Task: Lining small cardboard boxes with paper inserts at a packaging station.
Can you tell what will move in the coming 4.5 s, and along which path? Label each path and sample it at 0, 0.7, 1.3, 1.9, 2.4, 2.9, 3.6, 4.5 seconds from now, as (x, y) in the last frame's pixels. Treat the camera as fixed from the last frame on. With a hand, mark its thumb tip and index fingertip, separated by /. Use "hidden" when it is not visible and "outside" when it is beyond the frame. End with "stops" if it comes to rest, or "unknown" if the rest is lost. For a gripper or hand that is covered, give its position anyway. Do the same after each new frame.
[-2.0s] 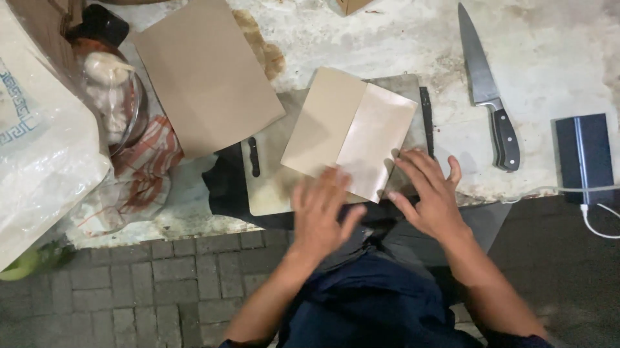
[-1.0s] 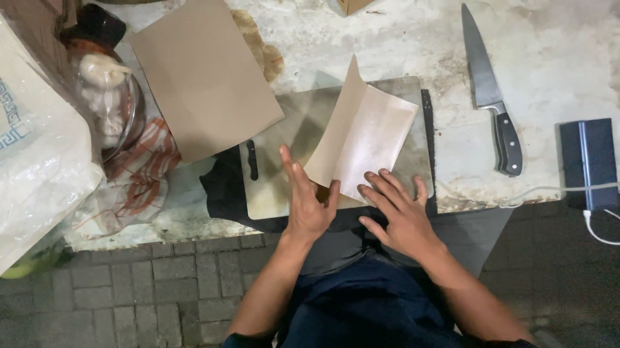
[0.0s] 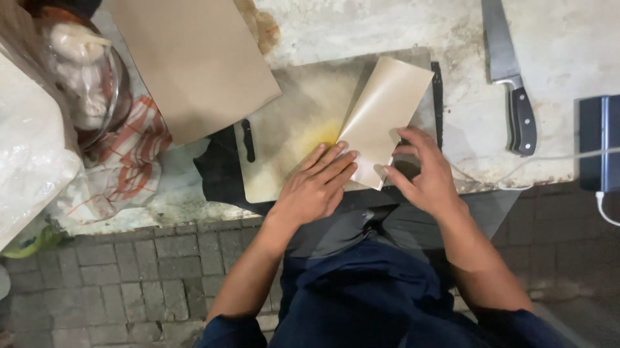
chef's knife with black handle: (508, 70) (508, 70) (508, 70) (508, 70) (508, 70) (508, 70) (506, 68) (470, 188)
brown paper sheet with glossy side: (384, 121) (381, 125) (378, 114) (373, 130) (366, 133) (370, 129) (383, 124) (374, 120)
left hand: (350, 182)/(360, 165) (351, 191)/(351, 166) (343, 194)/(339, 177) (338, 194)/(345, 172) (334, 196)/(344, 172) (337, 193)/(344, 171) (382, 183)/(371, 146) (363, 130)/(378, 96)
right hand: (388, 167)/(405, 129) (383, 165)/(393, 134) (340, 175)/(328, 154) (352, 141)/(343, 125) (354, 102)/(354, 86) (392, 84)/(397, 47) (512, 112)/(528, 89) (477, 238)/(478, 218)

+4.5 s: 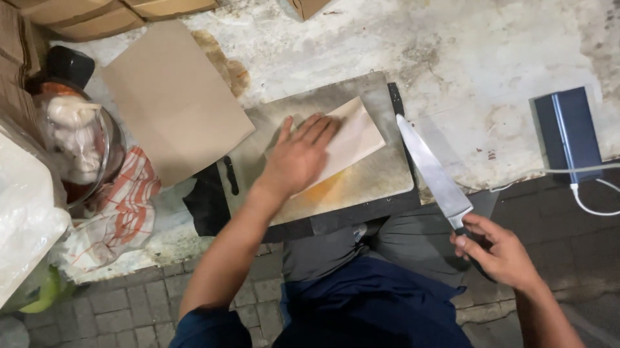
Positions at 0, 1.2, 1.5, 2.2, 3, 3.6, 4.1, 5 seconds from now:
chef's knife with black handle: (446, 193) (381, 211) (384, 208) (390, 208) (387, 225) (381, 196) (379, 192) (409, 115)
brown paper sheet with glossy side: (337, 143) (329, 153) (332, 154) (336, 156) (349, 180) (350, 182) (350, 180) (352, 177)
left hand: (329, 153)/(337, 121) (379, 192)/(370, 152) (372, 189)/(367, 150) (373, 192)/(363, 151) (364, 173)/(354, 132) (361, 175)/(351, 134) (361, 177)/(353, 134) (320, 152)/(312, 120)
right hand: (460, 242)/(458, 222) (385, 241)/(379, 235) (385, 234)/(381, 234) (396, 237)/(391, 240) (381, 243)/(374, 241) (372, 230)/(366, 235) (376, 230)/(371, 234) (438, 163)/(440, 132)

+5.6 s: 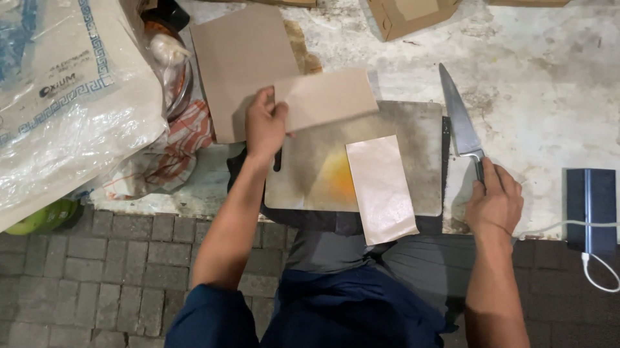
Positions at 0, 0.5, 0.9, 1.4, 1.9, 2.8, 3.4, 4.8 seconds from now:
chef's knife with black handle: (466, 138) (473, 137) (473, 137) (473, 137) (474, 138) (432, 263) (398, 221) (408, 222)
brown paper sheet with glossy side: (381, 189) (382, 188) (398, 182) (381, 176) (367, 162) (371, 147) (371, 157) (375, 160)
brown paper strip: (325, 99) (345, 51) stops
left hand: (283, 103)/(278, 88) (344, 171)/(354, 146) (376, 204)/(378, 168) (381, 191)/(393, 175) (360, 189)/(362, 182) (356, 164)/(369, 166) (405, 188)/(393, 142) (404, 203)/(406, 153)
right hand: (478, 183)/(486, 161) (393, 245)/(390, 216) (435, 210)/(430, 211) (420, 199)/(417, 193) (470, 189)/(505, 166) (444, 307)/(434, 291) (387, 252)/(381, 248) (398, 253)/(390, 251)

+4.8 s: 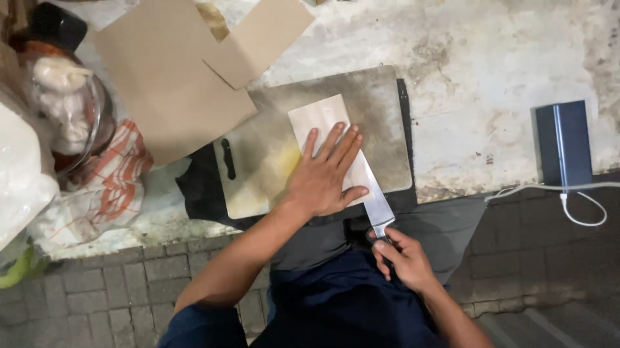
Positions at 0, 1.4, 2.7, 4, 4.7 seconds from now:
chef's knife with black handle: (378, 208) (380, 179) (442, 108) stops
brown paper sheet with glossy side: (329, 150) (334, 158) (333, 167) (249, 72) (233, 41)
brown paper strip: hidden hidden (253, 63) (172, 40) (172, 40)
left hand: (369, 189)/(361, 135) (366, 168)/(353, 115) (217, 67)/(217, 62) (216, 87)/(216, 86) (315, 7)/outside
right hand: (376, 239)/(369, 237) (377, 214)/(369, 208) (405, 197)/(418, 164) (397, 156)/(400, 150) (397, 161)/(397, 156)

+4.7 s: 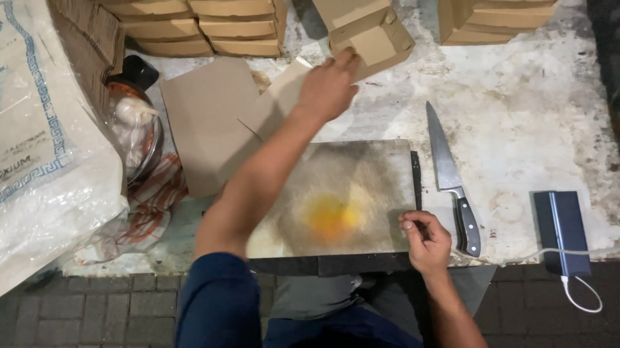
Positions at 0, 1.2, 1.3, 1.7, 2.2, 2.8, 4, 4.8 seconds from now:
brown paper sheet with glossy side: (279, 102) (279, 102) (279, 102) (290, 107) (292, 118) (380, 212) (367, 213) (369, 219)
small lidded cardboard box: (371, 43) (371, 214) (370, 216) (368, 215) (371, 211) (375, 189) (368, 205) (375, 220)
left hand: (349, 87)/(355, 59) (284, 140)/(274, 121) (283, 137)/(275, 124) (275, 135)/(274, 136) (266, 118)/(266, 118) (347, 233)/(354, 228) (353, 254)/(347, 235) (329, 204)/(338, 185)
right hand: (407, 221)/(406, 217) (415, 220)/(426, 199) (417, 220)/(425, 200) (416, 220)/(417, 207) (417, 219)/(415, 209) (428, 218)/(426, 207) (372, 243)/(394, 215) (398, 240)/(436, 216)

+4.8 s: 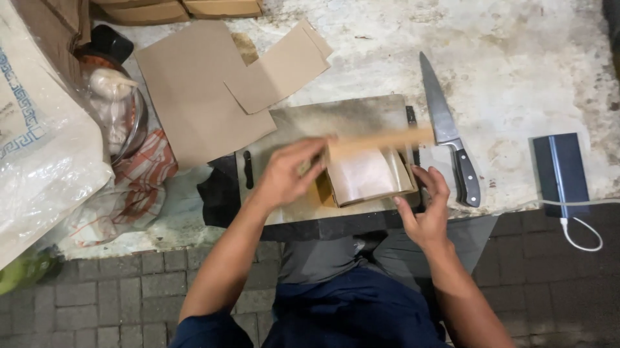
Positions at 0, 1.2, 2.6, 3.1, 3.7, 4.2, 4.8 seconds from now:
small lidded cardboard box: (371, 171) (362, 179) outside outside outside stops
small lidded cardboard box: hidden hidden outside outside outside (389, 111) (380, 163)
left hand: (324, 165)/(332, 143) (346, 211)/(349, 196) outside outside outside (359, 147)/(368, 118) (360, 139)/(350, 132)
right hand: (396, 197)/(434, 167) (404, 200)/(417, 170) (400, 176)/(409, 148) (397, 171)/(407, 145) (402, 170)/(408, 146) (401, 180)/(440, 143) (415, 177)/(427, 150)

